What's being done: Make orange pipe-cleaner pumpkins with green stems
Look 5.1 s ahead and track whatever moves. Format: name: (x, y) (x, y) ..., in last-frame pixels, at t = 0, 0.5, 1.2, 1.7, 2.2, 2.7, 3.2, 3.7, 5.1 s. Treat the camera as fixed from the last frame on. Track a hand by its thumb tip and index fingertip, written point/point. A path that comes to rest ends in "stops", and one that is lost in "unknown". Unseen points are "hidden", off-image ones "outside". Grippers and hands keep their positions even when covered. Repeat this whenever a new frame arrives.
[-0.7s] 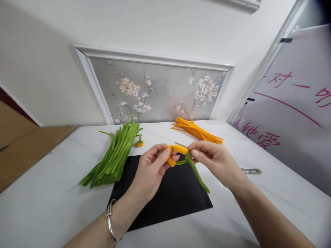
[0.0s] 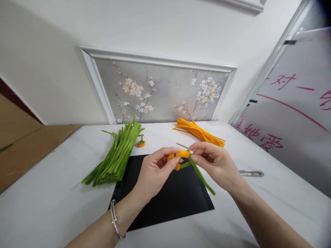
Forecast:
orange pipe-cleaner pumpkin with green stem: (180, 157) (181, 160) (181, 158) (181, 163) (179, 158) (182, 163) (180, 163) (181, 158) (180, 164)
left hand: (180, 159)/(181, 153) (180, 159)/(187, 154) (180, 159)/(181, 155) (181, 164)/(186, 161) (179, 160)/(179, 154) (180, 165)/(184, 160) (180, 163)/(184, 157) (176, 159)/(178, 146) (177, 163)/(180, 163)
right hand: (192, 156)/(189, 152) (189, 159)/(185, 157) (191, 158)/(187, 158) (189, 161)/(182, 162) (188, 155)/(189, 157) (188, 163)/(189, 167) (186, 166)/(185, 169) (189, 160)/(190, 161) (191, 158)/(180, 160)

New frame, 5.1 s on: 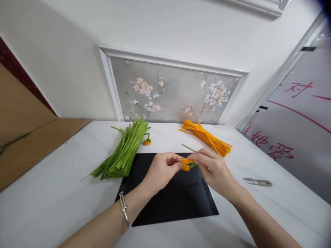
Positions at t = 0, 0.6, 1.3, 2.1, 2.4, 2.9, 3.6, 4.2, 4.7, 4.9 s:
orange pipe-cleaner pumpkin with green stem: (187, 164) (189, 179) (192, 171) (192, 173) (191, 173) (190, 172) (187, 167) (187, 155) (191, 154) (191, 155)
left hand: (184, 163)/(187, 163) (189, 177)/(190, 172) (195, 171)/(190, 169) (191, 167)/(192, 172) (184, 164)/(187, 172) (183, 163)/(184, 172) (183, 156)/(181, 162) (180, 149)/(175, 156) (181, 150)/(179, 153) (189, 166)/(189, 145)
right hand: (198, 159)/(187, 160) (191, 170)/(185, 176) (191, 161)/(189, 163) (191, 163)/(187, 166) (190, 163)/(186, 164) (191, 161)/(191, 164) (189, 160)/(187, 164) (188, 163)/(185, 145) (193, 158)/(188, 147) (194, 159)/(188, 147)

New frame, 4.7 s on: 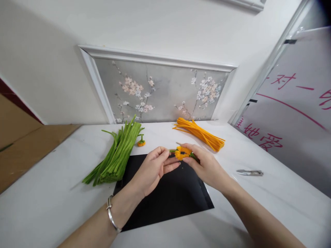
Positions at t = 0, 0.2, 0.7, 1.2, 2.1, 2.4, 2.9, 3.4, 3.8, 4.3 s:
orange pipe-cleaner pumpkin with green stem: (183, 153) (183, 154) (178, 162) (175, 153) (172, 152) (180, 159) (183, 159) (179, 160) (179, 155) (178, 154)
left hand: (173, 150)/(170, 154) (181, 166)/(181, 144) (175, 157)/(176, 151) (168, 149)/(172, 149) (163, 150)/(163, 155) (172, 153)/(172, 160) (178, 164)/(178, 170) (178, 157)/(179, 168) (179, 154)/(177, 160) (179, 153)/(182, 154)
right hand: (185, 157)/(180, 146) (186, 158)/(180, 146) (181, 165)/(174, 160) (185, 158)/(181, 148) (185, 158)/(179, 150) (174, 166)/(175, 149) (183, 152)/(179, 153) (179, 164)/(173, 153) (181, 160)/(177, 146) (180, 159)/(176, 148)

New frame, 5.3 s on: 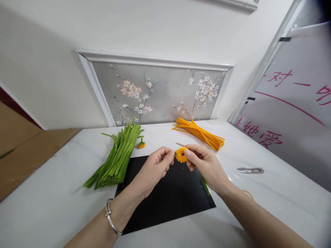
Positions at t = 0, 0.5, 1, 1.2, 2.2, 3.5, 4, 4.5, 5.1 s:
orange pipe-cleaner pumpkin with green stem: (182, 155) (186, 163) (184, 159) (180, 163) (178, 161) (177, 162) (177, 165) stops
left hand: (177, 151)/(175, 160) (180, 159)/(179, 167) (175, 168)/(181, 167) (173, 165)/(180, 164) (172, 157)/(171, 157) (174, 164)/(177, 161) (177, 172)/(180, 158) (177, 170)/(179, 165) (176, 172)/(179, 167)
right hand: (185, 151)/(181, 150) (184, 164)/(181, 162) (179, 163)/(178, 157) (177, 169)/(175, 159) (188, 153)/(185, 151) (183, 163)/(182, 161) (182, 165)/(182, 166) (181, 169)/(185, 168) (182, 168)/(181, 165)

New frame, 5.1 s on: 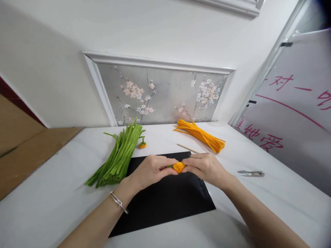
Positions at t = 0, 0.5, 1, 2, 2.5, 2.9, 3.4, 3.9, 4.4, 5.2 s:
orange pipe-cleaner pumpkin with green stem: (179, 167) (178, 164) (178, 163) (182, 159) (181, 161) (177, 168) (172, 161) stops
left hand: (177, 173)/(180, 168) (176, 173)/(176, 159) (175, 165)/(178, 163) (177, 161)/(180, 166) (181, 171)/(182, 167) (184, 178)/(183, 168) (180, 161)/(175, 158) (179, 159)/(178, 159) (180, 158)/(178, 159) (175, 159)/(180, 155)
right hand: (183, 169)/(182, 165) (182, 167)/(182, 166) (182, 166)/(182, 166) (183, 162)/(181, 160) (183, 163)/(181, 161) (179, 168)/(187, 175) (173, 173)/(176, 158) (181, 167)/(176, 169) (184, 167)/(176, 167) (186, 168)/(176, 170)

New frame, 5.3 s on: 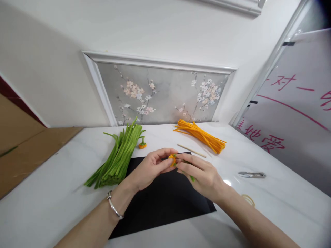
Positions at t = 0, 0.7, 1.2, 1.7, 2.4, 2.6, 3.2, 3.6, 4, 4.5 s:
orange pipe-cleaner pumpkin with green stem: (173, 161) (174, 160) (176, 163) (178, 166) (183, 162) (182, 161) (185, 161) stops
left hand: (176, 160)/(179, 154) (177, 158)/(178, 155) (180, 160)/(182, 159) (182, 165)/(189, 160) (186, 170)/(185, 147) (186, 167)/(187, 157) (189, 174)/(187, 155) (188, 166)/(190, 154) (184, 164)/(190, 151) (181, 165)/(179, 142)
right hand: (186, 169)/(175, 171) (188, 165)/(181, 165) (188, 164)/(180, 160) (186, 164)/(182, 164) (185, 155)/(184, 164) (186, 154)/(184, 162) (188, 156)/(186, 163) (191, 163)/(184, 165) (190, 165)/(182, 162) (187, 165)/(182, 158)

